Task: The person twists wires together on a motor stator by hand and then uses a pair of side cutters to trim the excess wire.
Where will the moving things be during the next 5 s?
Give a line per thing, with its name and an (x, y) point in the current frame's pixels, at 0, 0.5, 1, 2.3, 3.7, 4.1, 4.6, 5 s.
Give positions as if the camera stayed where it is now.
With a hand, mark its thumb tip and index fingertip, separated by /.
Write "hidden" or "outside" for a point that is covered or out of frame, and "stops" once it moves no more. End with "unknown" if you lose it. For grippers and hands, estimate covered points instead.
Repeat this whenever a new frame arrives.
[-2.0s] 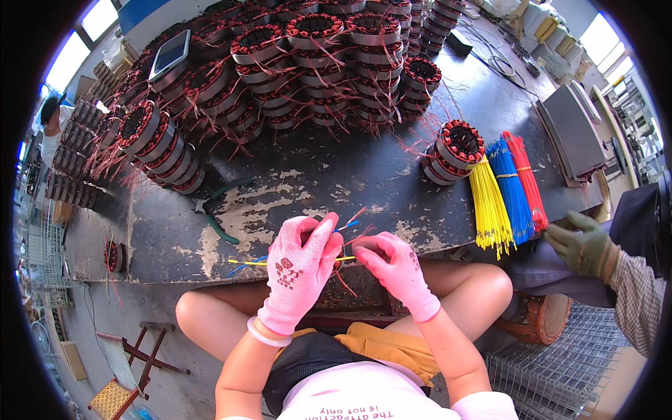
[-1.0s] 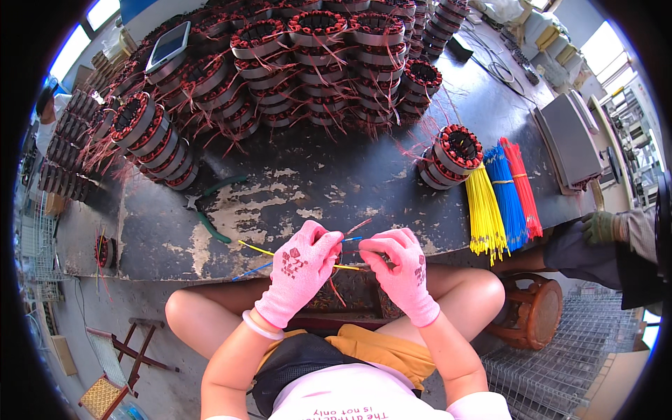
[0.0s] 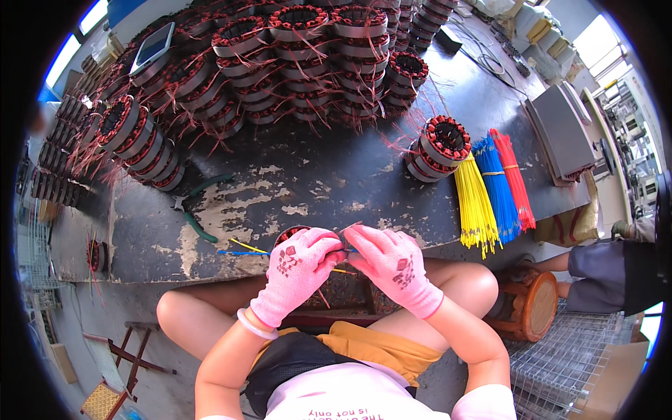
right hand: (355, 259)/(348, 232) (353, 257)/(347, 256) (351, 262)/(352, 248) (355, 259)/(349, 241) (352, 251)/(344, 265) (348, 253)/(347, 259) (346, 257)/(340, 237) (349, 262)/(352, 241)

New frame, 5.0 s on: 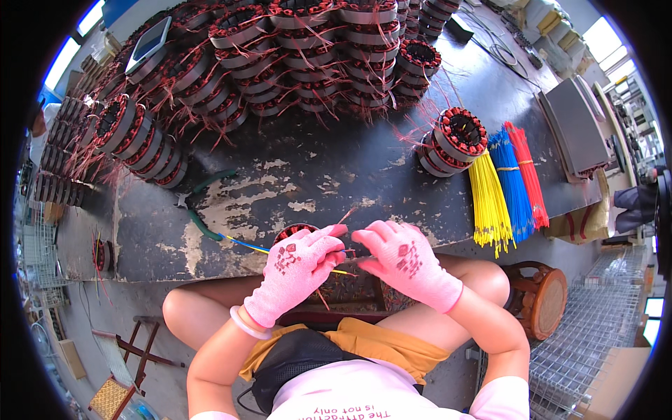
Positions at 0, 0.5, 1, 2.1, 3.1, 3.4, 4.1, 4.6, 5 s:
motor stator with red windings: (298, 241) (300, 242) (308, 257) (301, 243) (306, 251) (308, 244) (311, 249) (313, 248) (306, 244)
blue lead wire: (266, 251) (267, 251) (314, 250) (298, 242) (288, 247) (267, 244) (261, 237) (271, 240) (272, 236)
red lead wire: hidden hidden hidden hidden (294, 236) (291, 239) (267, 252) (273, 257) (277, 252)
left hand: (336, 258)/(337, 250) (335, 258)/(337, 249) (304, 248)/(317, 228) (299, 230)/(306, 206) (303, 235)/(316, 209) (314, 226)/(321, 203) (329, 242)/(333, 232) (345, 250)/(342, 236) (345, 250)/(346, 241)
right hand: (359, 260)/(362, 239) (357, 259)/(357, 237) (361, 262)/(337, 252) (537, 205)/(538, 208) (350, 229)/(349, 225) (332, 228)/(330, 224) (354, 236)/(348, 228) (354, 233)/(352, 227) (362, 251)/(359, 220)

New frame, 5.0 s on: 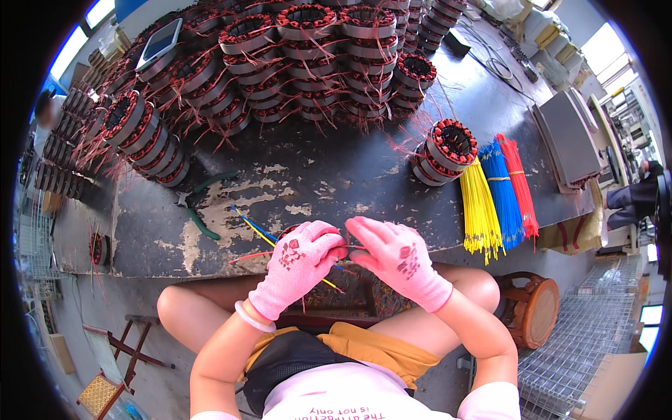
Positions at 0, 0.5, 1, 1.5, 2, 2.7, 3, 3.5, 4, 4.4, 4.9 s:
blue lead wire: (269, 236) (272, 235) (273, 234) (274, 234) (273, 234) (274, 233) (272, 234) (272, 234) (273, 233) (272, 233) (267, 222)
left hand: (339, 253)/(340, 243) (342, 252)/(341, 245) (344, 253)/(342, 245) (338, 253)/(341, 245) (337, 252)/(341, 245) (337, 254)/(341, 247) (334, 253)/(339, 248) (334, 254)/(339, 247) (335, 253)/(338, 249) (339, 254)/(339, 246) (319, 258)/(327, 228)
right hand: (355, 255)/(353, 224) (353, 256)/(358, 242) (350, 252)/(357, 231) (354, 254)/(356, 244) (355, 251)/(356, 233) (359, 240)/(360, 249) (367, 261)/(371, 245) (357, 257)/(354, 256) (349, 248)/(347, 260) (357, 261)/(345, 246) (354, 257)/(341, 239)

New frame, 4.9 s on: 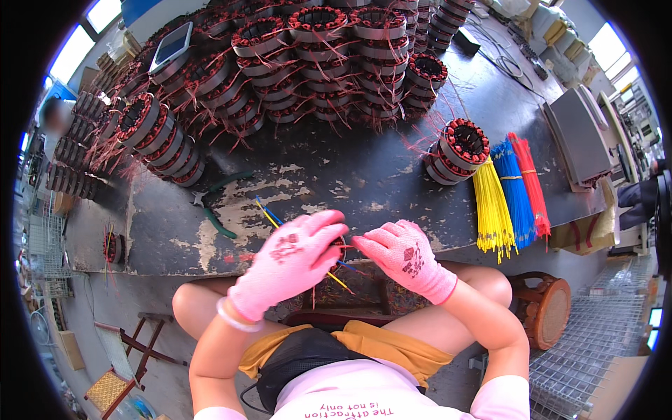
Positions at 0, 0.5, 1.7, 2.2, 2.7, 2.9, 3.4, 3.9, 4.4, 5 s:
motor stator with red windings: (323, 250) (324, 248) (277, 212) (279, 212) (274, 214) stops
blue lead wire: (281, 223) (320, 252) (285, 215) (288, 217) (283, 212) (284, 211) (280, 211) (275, 211) (267, 206) (268, 204)
red lead wire: (294, 251) (324, 251) (275, 208) (277, 209) (273, 215) (272, 212) (271, 214) (267, 220) stops
green-handled side cutters: (211, 203) (211, 203) (360, 236) (340, 234) (350, 237) (339, 235) (338, 231) (338, 237) (349, 238) (333, 236)
left hand: (332, 257)/(340, 227) (320, 281)/(330, 227) (273, 243)/(278, 190) (273, 244)/(278, 191) (278, 246)/(263, 193) (278, 246)/(265, 192) (280, 243)/(263, 193) (280, 246)/(261, 189) (289, 235)/(248, 199) (292, 231)/(248, 200)
right hand: (367, 256)/(354, 238) (360, 244)/(355, 223) (361, 249)/(352, 253) (336, 237)/(332, 251) (349, 238)/(341, 254) (340, 241)/(335, 256) (337, 229)/(335, 246) (337, 237)/(334, 258) (346, 236)/(338, 257) (329, 231)/(326, 253)

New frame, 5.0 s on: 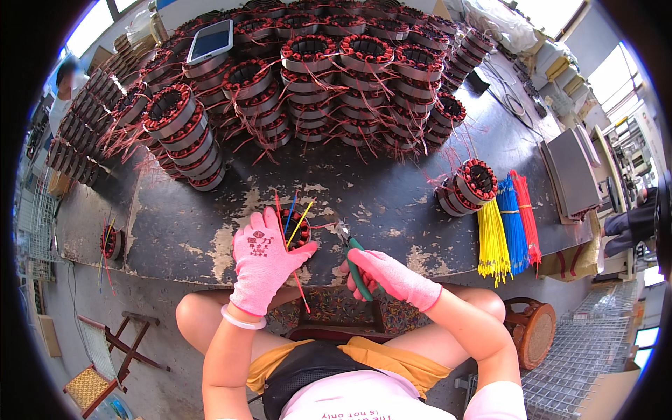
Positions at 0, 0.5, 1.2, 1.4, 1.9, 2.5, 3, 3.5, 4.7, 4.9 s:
motor stator with red windings: (289, 232) (200, 234) (106, 238) (108, 235) (103, 240) stops
blue lead wire: (289, 218) (198, 215) (103, 232) (104, 229) hidden hidden hidden hidden hidden hidden
red lead wire: (284, 237) (190, 238) (104, 246) (106, 245) hidden hidden hidden hidden hidden hidden
green-handled side cutters: (354, 255) (370, 239) (315, 257) (313, 260) (262, 207) (249, 203) stops
motor stator with red windings: (478, 181) (478, 181) (478, 181) (478, 181) (478, 181) (478, 181) (477, 182) (379, 240) (354, 261) (347, 262)
yellow lead wire: hidden hidden hidden hidden hidden hidden hidden hidden (312, 275) (326, 258)
left hand: (310, 248)/(268, 213) (215, 260)/(179, 215) (115, 245)/(96, 226) (115, 242)/(98, 225) (134, 221)/(110, 200) (268, 260)/(251, 222) (261, 258)/(243, 224) (365, 268)/(371, 234) (343, 279)/(357, 263) (347, 252)/(356, 239)
right hand: (349, 250)/(341, 271) (371, 260)/(363, 241) (323, 281)/(327, 239) (322, 284)/(325, 242) (260, 224)/(270, 186) (348, 197)/(348, 168) (455, 209)/(469, 193) (388, 260)/(401, 246) (400, 267)/(402, 249) (379, 256)/(383, 249)

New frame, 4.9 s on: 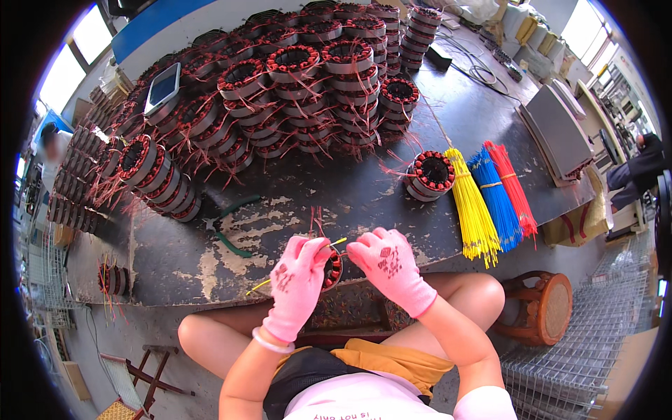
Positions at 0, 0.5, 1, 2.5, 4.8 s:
left hand: (317, 258)/(323, 243) (317, 262)/(328, 247) (327, 259)/(335, 243) (345, 267)/(344, 260) (340, 272)/(342, 265)
right hand: (354, 257)/(355, 249) (354, 262)/(354, 262) (338, 256)/(338, 257) (358, 268)/(359, 248) (386, 250)/(387, 264)

